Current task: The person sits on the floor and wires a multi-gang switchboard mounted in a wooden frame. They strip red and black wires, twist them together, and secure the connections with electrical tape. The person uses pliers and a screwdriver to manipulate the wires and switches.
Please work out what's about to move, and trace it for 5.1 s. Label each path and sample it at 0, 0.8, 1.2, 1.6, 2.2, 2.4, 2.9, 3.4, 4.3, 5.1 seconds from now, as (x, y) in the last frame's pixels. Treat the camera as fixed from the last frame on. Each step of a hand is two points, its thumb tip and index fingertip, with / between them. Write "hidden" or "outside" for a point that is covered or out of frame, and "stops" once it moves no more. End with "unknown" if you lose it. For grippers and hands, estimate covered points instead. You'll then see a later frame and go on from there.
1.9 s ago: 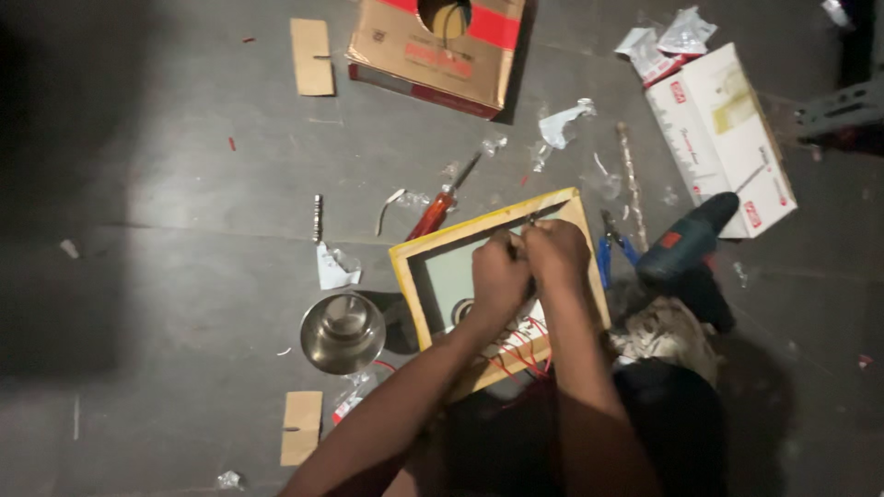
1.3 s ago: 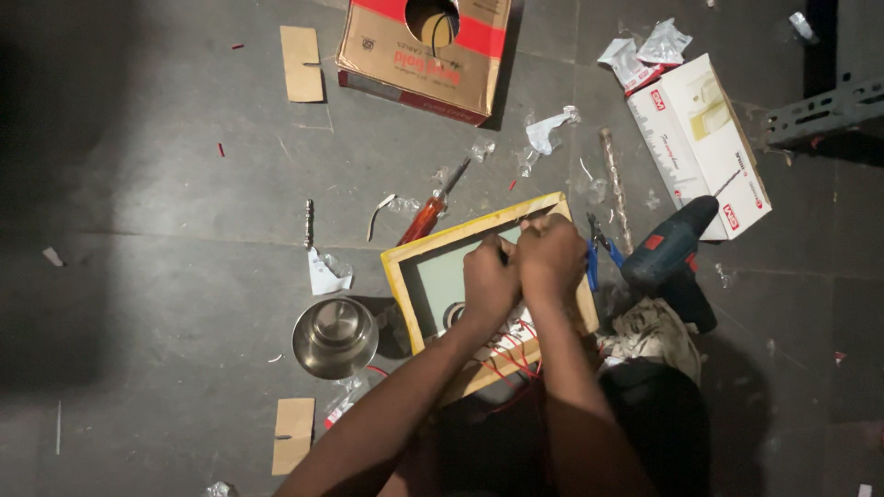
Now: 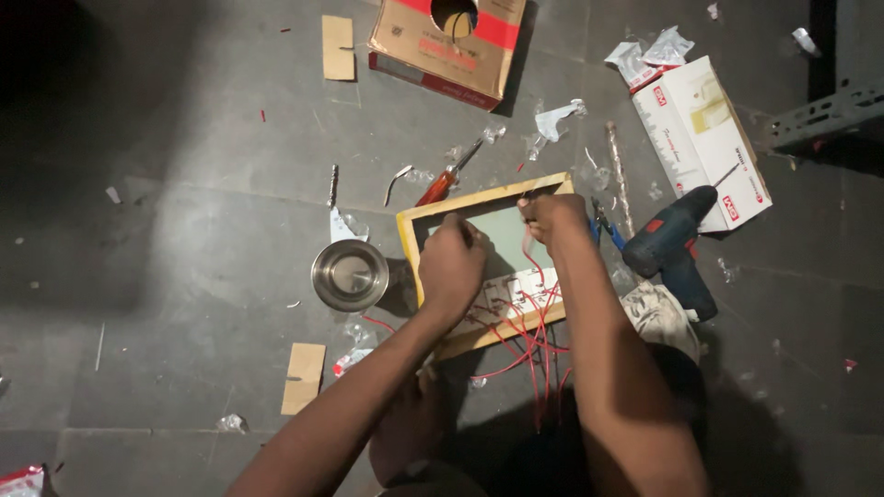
wooden switchboard frame: (496, 269) (486, 280) (478, 271) (479, 263) (492, 259) (492, 262) (491, 260) (491, 257) (492, 250) (496, 250)
blue-handled wire stripper: (601, 224) (594, 236) (589, 231) (554, 237) (522, 237) (527, 232) (529, 223) (529, 220) (522, 218) (536, 217)
red wire: (526, 250) (535, 231) (540, 221) stops
left hand: (479, 235)/(469, 236) (536, 227)/(545, 196) (521, 199)/(529, 183) (514, 196)/(524, 166) (507, 199)/(517, 167) (507, 197)/(517, 171) (507, 200)/(510, 173) (508, 198)/(514, 172) (508, 192)/(515, 173) (506, 197)/(511, 179)
right hand: (518, 201)/(527, 208) (576, 227)/(591, 237) (588, 239)/(599, 218) (550, 241)/(569, 219) (512, 228)/(515, 243) (517, 229)/(515, 236) (518, 229)/(517, 240) (523, 224)/(528, 233) (518, 224)/(524, 222) (524, 223)/(543, 215)

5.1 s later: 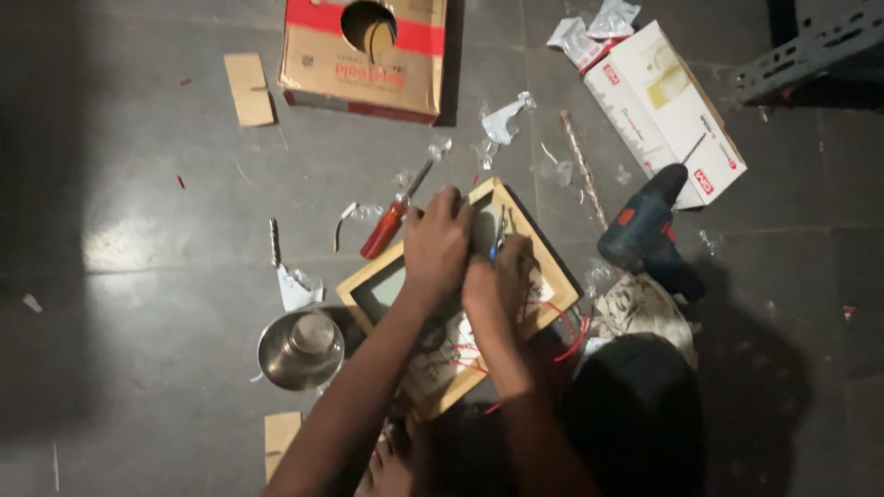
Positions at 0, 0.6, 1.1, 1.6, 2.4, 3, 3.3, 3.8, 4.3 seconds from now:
blue-handled wire stripper: (497, 246) (594, 202) (581, 199) (472, 267) (481, 263) (526, 208) (540, 190) stops
black wire: (373, 39) (382, 25) (381, 70) (379, 127) (368, 134) (349, 139) (369, 146) (360, 145) (356, 151)
left hand: (462, 229)/(464, 209) (354, 53)/(378, 25) outside (479, 225)/(469, 225) (489, 253)/(455, 222) (449, 232)/(441, 225) (457, 244)/(466, 228) (450, 254)/(461, 221) (454, 263)/(462, 230)
right hand: (484, 256)/(504, 241) (580, 200)/(601, 176) (575, 186)/(580, 176) (480, 276)/(464, 252) (485, 276)/(481, 255) (517, 208)/(536, 180) (488, 233)/(482, 221) (489, 235)/(476, 218) (475, 236)/(479, 227)

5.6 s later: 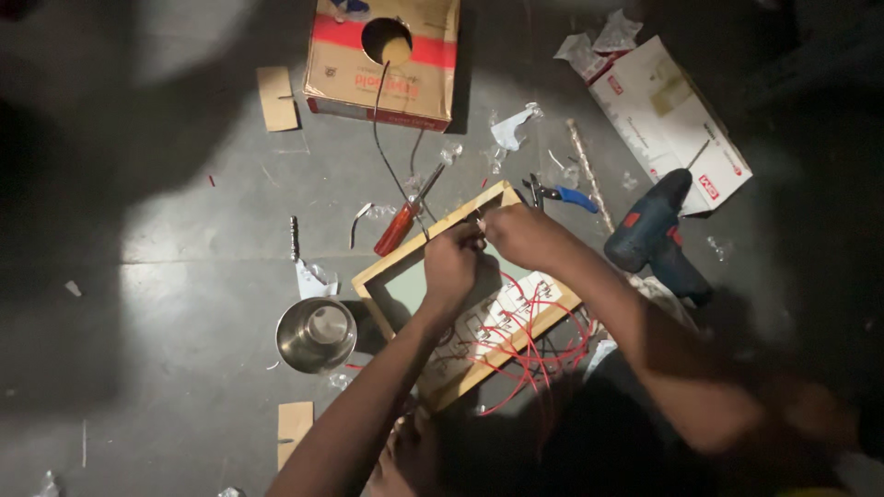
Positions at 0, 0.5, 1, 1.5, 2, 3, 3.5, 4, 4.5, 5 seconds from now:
red wire: (506, 275) (504, 271) (502, 267) (501, 263) (500, 252) hidden hidden hidden (494, 263) (497, 263)
left hand: (469, 243)/(482, 230) (474, 237)/(479, 225) (471, 233)/(477, 225) (472, 234)/(478, 225) (475, 224)/(474, 221) (475, 221)/(471, 217) (470, 239)/(471, 216) (467, 240)/(469, 218) (461, 242)/(470, 218) (463, 228)/(467, 216)
right hand: (486, 229)/(492, 234) (498, 241)/(496, 217) (503, 241)/(492, 229) (508, 231)/(502, 220) (506, 225)/(508, 201) (492, 214)/(488, 206) (492, 227)/(483, 213) (485, 218)/(488, 207) (475, 208)/(493, 195) (492, 231)/(474, 205)

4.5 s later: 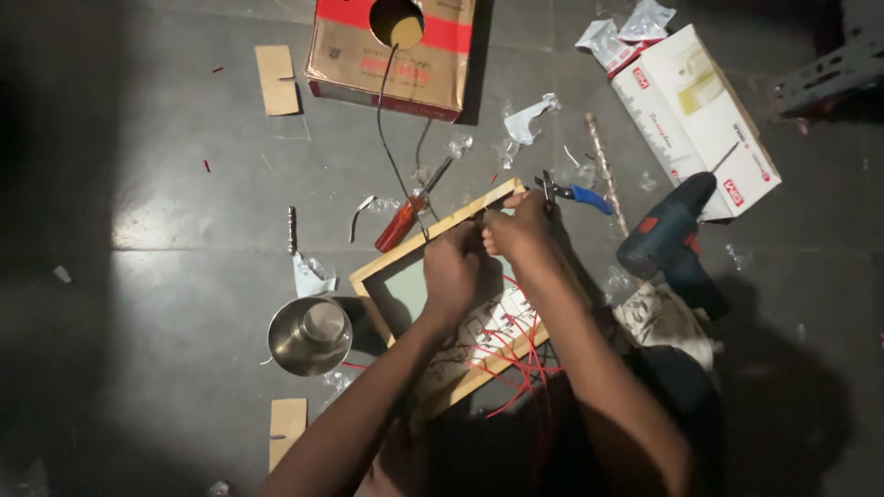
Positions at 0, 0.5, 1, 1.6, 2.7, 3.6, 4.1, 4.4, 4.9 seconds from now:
right hand: (490, 214)/(512, 200) (507, 247)/(489, 218) (496, 225)/(495, 233) (504, 232)/(504, 240) (510, 239)/(510, 227) (496, 244)/(502, 240) (508, 243)/(509, 232) (497, 240)/(501, 241) (499, 239)/(501, 226)

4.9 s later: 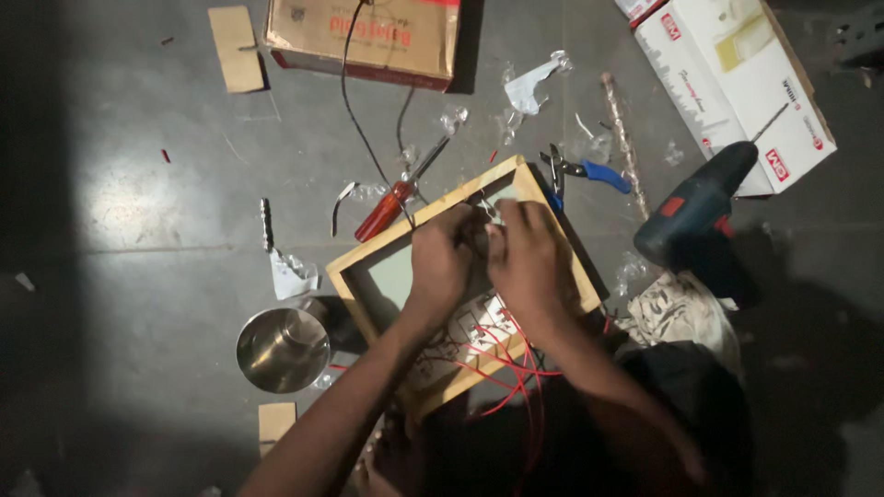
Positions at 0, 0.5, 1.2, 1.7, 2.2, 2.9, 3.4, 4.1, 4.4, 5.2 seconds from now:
right hand: (497, 229)/(500, 214) (494, 219)/(494, 230) (492, 230)/(500, 222) (494, 233)/(501, 219) (495, 214)/(486, 224) (497, 220)/(492, 225) (493, 224)/(500, 221) (497, 208)/(490, 227) (498, 227)/(505, 208) (492, 229)/(498, 218)

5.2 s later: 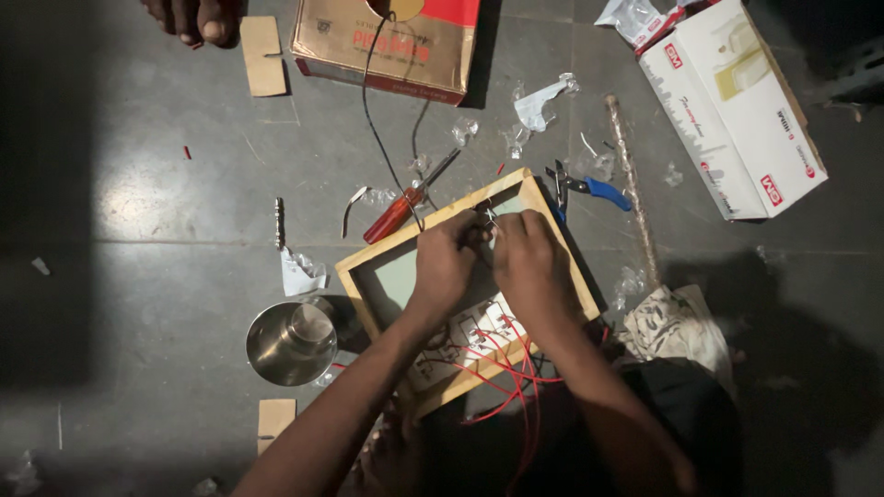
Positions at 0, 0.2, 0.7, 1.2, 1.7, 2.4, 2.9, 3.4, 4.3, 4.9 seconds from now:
black wire: (377, 138) (380, 141) (382, 145) (387, 153) (395, 228) stops
black electrical tape roll: (435, 335) (435, 335) (440, 330) (445, 325) (450, 320) (484, 288) (485, 291) (487, 273) (504, 267) (505, 269)
red wire: hidden hidden (499, 298) (500, 277) (500, 256) hidden hidden hidden hidden hidden
left hand: (468, 248)/(482, 225) (467, 246)/(481, 221) (471, 249)/(461, 223) (500, 264)/(481, 226) (441, 358)/(444, 325) (476, 323)/(480, 274) (493, 310)/(479, 279) (489, 287)/(476, 272) (522, 306)/(481, 238) (514, 288)/(505, 227)
right hand: (501, 235)/(506, 225) (501, 218)/(498, 227) (506, 212)/(500, 227) (492, 222)/(489, 222) (535, 221)/(526, 227) (498, 282)/(491, 242) (507, 295)/(521, 255) (509, 259)/(523, 241) (547, 254)/(555, 231) (525, 263)/(513, 242)

